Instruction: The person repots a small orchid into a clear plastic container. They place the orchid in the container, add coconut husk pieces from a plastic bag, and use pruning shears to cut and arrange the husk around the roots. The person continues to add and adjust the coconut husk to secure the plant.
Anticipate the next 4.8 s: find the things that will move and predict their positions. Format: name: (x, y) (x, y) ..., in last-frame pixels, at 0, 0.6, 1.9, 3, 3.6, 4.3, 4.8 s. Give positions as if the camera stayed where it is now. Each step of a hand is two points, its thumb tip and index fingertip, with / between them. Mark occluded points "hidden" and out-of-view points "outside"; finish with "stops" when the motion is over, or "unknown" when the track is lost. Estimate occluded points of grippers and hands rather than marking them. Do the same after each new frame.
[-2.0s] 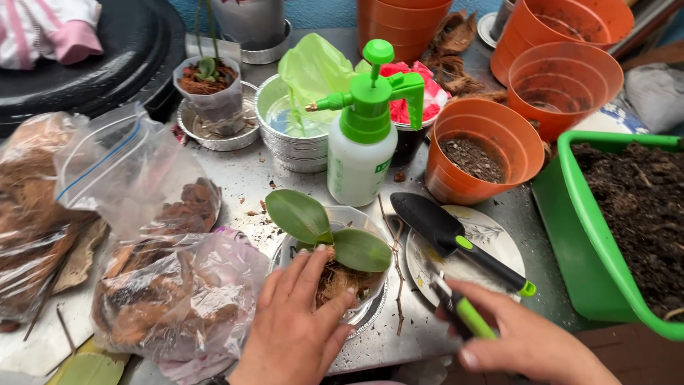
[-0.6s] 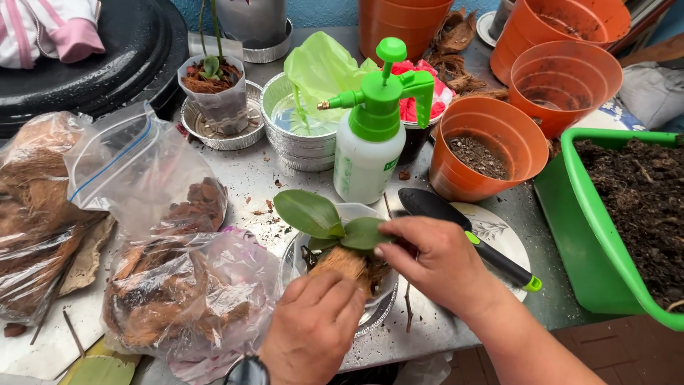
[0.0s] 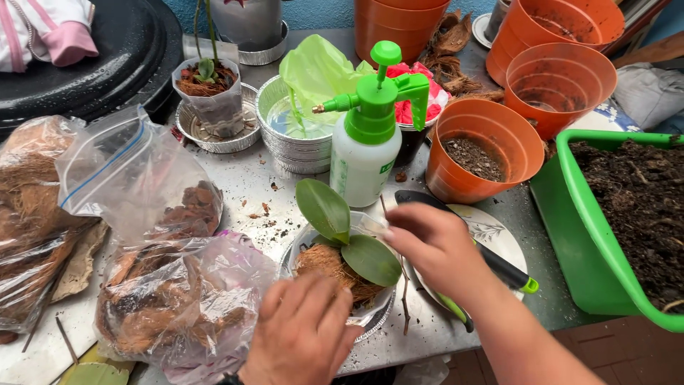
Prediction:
small orchid with broad leaves: (342, 240) (349, 245) (340, 263) (340, 263) (340, 263) (333, 262) (338, 267)
fibrous coconut husk chunk: (326, 265) (336, 277) (335, 294) stops
small coconut husk piece: hidden hidden (354, 213) (345, 232) stops
left hand: (363, 324)/(346, 293) (339, 289)/(322, 277) (346, 239)/(334, 196) (303, 273)/(278, 193) (294, 334)/(291, 317) (291, 232)/(260, 200) (290, 251)/(262, 218)
right hand: (381, 239)/(379, 218) (377, 253)/(345, 195) (369, 220)/(360, 199) (367, 230)/(341, 231) (364, 295)/(351, 281) (373, 224)/(374, 218) (362, 235)/(339, 234)

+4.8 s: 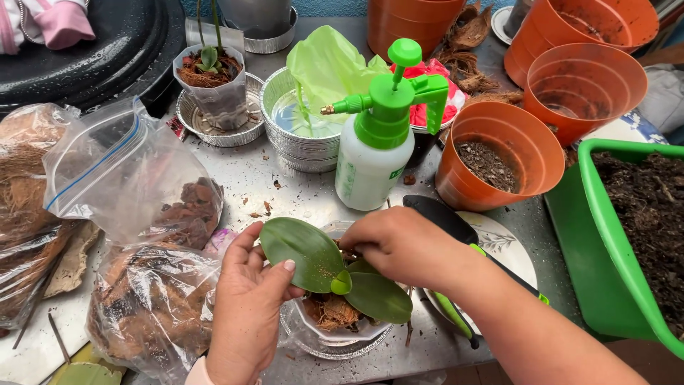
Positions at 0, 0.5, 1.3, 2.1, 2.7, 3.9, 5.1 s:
crumpled clear bag of coconut husk: (158, 307) (158, 307) (176, 300) (187, 293) (165, 301) stops
curved coconut husk strip: hidden hidden hidden (211, 345) (388, 238) (346, 322) (321, 312)
long thin coconut husk strip: hidden hidden hidden hidden hidden (289, 327) (280, 303)
left hand: (290, 264)/(261, 226) (296, 281)/(263, 239) (101, 319)/(83, 303) (77, 308)/(67, 297) (145, 333)/(95, 311) (318, 323)/(298, 282) (301, 276)/(287, 259)
right hand: (368, 250)/(343, 247) (393, 267)/(370, 266) (254, 358)/(218, 325) (257, 368)/(237, 330) (422, 249)/(417, 215) (384, 334)/(365, 319) (360, 335)/(348, 321)

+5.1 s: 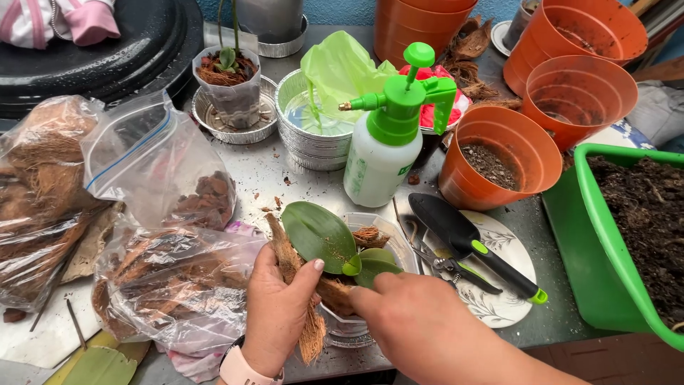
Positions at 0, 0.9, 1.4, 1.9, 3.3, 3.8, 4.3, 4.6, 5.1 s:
curved coconut husk strip: (336, 295) (341, 291) (370, 291) stops
long thin coconut husk strip: (296, 287) (298, 279) (308, 286) (343, 226) (386, 232) (379, 223) (367, 221) (370, 235) (382, 236)
left hand: (316, 261)/(303, 245) (318, 254)/(304, 247) (334, 264)/(315, 235) (370, 215)/(342, 188) (366, 206)/(365, 215) (359, 201)/(352, 209) (325, 207)/(305, 189) (321, 218)/(287, 187) (376, 265)/(333, 191)
right hand: (373, 316)/(361, 303) (390, 349)/(364, 305) (390, 290)/(386, 226) (416, 261)/(404, 217) (399, 238)/(407, 236) (395, 224)/(407, 232) (391, 233)/(377, 222) (387, 234)/(366, 227) (409, 261)/(394, 247)

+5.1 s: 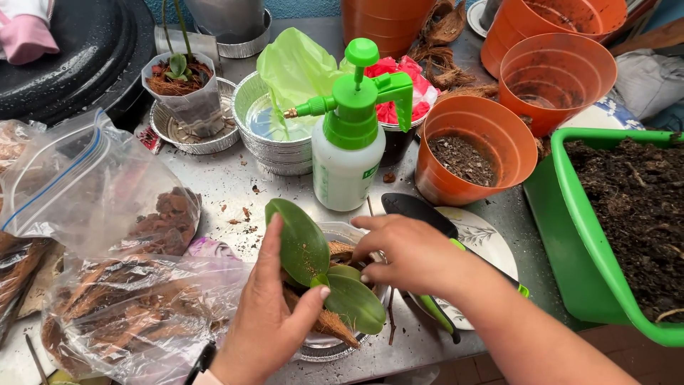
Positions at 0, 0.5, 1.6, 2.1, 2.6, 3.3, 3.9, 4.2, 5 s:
small orchid with broad leaves: (320, 281) (322, 280) (313, 281) (330, 284) (320, 289) (323, 299) (331, 292) (335, 291) (332, 281)
curved coconut husk strip: (329, 323) (329, 323) (311, 321) (322, 315) (315, 319) (315, 324) (324, 318) (323, 320) (304, 308)
long thin coconut husk strip: (341, 251) (343, 254) (331, 256) (344, 253) (332, 248) (328, 236) (348, 253) (359, 262) hidden
left hand: (324, 289)/(274, 212) (336, 327)/(297, 227) (329, 346)/(333, 322) (301, 304)/(300, 297) (283, 290)/(262, 247) (283, 294)/(286, 265) (287, 290)/(293, 276) (287, 282)/(283, 265) (336, 344)/(339, 338)
right hand: (370, 276)/(355, 262) (376, 280)/(369, 267) (353, 283)/(320, 237) (362, 286)/(332, 233) (358, 286)/(306, 263) (340, 239)/(321, 219) (337, 255)/(326, 256) (349, 247)/(342, 228) (347, 282)/(366, 301)

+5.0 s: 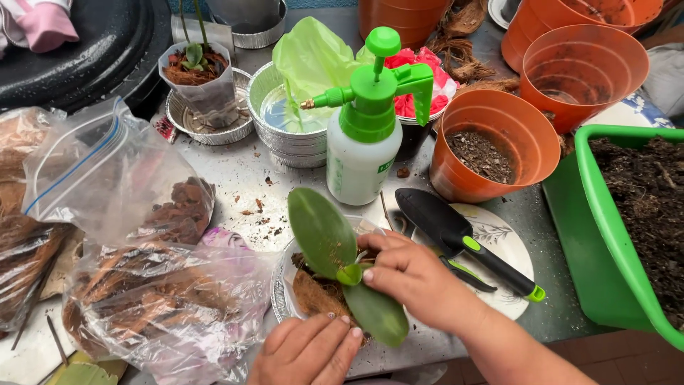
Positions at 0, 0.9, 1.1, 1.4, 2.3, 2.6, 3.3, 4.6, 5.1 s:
small orchid with broad leaves: (349, 274) (335, 277) stops
crumpled clear bag of coconut husk: (162, 305) (162, 305) (162, 305) (162, 305) (156, 317) (155, 306) (146, 326) (197, 305) (197, 305)
wide flat coconut husk piece: hidden hidden hidden hidden hidden hidden (195, 344) (458, 321) (461, 293)
left hand: (355, 337)/(358, 331) (334, 343)/(325, 306) (340, 315)/(318, 283) (358, 329)/(334, 293) (163, 381)/(160, 378) outside/(142, 368) (177, 350)/(110, 344) (446, 327)/(440, 287) (478, 319)/(460, 294)
right hand: (365, 275)/(384, 295) (407, 257)/(396, 247) (392, 269)/(390, 265) (381, 280)/(387, 267) outside/(221, 368) (218, 336)/(218, 319) (199, 363)/(208, 341) (471, 295)/(455, 281) (502, 287)/(502, 283)

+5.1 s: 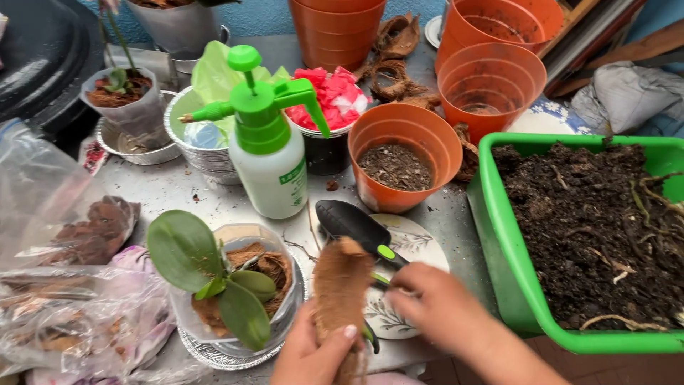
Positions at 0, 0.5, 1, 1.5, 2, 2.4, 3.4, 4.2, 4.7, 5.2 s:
green-handled pruning shears: (376, 287) (371, 294) (411, 325) (391, 319) (390, 312) (396, 315) (388, 306) (400, 309) (399, 314) (385, 309)
wide flat coconut husk piece: (341, 297) (326, 297) (327, 279) (323, 275) (337, 273) (338, 279) (346, 269) (339, 268) (327, 271) (355, 273)
left hand: (351, 322)/(343, 299) (342, 335)/(325, 286) (345, 311)/(329, 283) (333, 305)/(321, 278) (345, 305)/(340, 287) (336, 300)/(338, 277) (342, 297)/(334, 275) (336, 293)/(337, 275) (329, 302)/(317, 277) (345, 305)/(355, 295)
right hand: (385, 291)/(391, 287) (371, 319)/(382, 305) (447, 364)/(399, 311) (419, 361)/(386, 302) (401, 347)/(385, 290) (408, 347)/(390, 298) (387, 335)/(381, 289) (410, 350)/(387, 286) (415, 358)/(385, 294) (396, 340)/(379, 316)

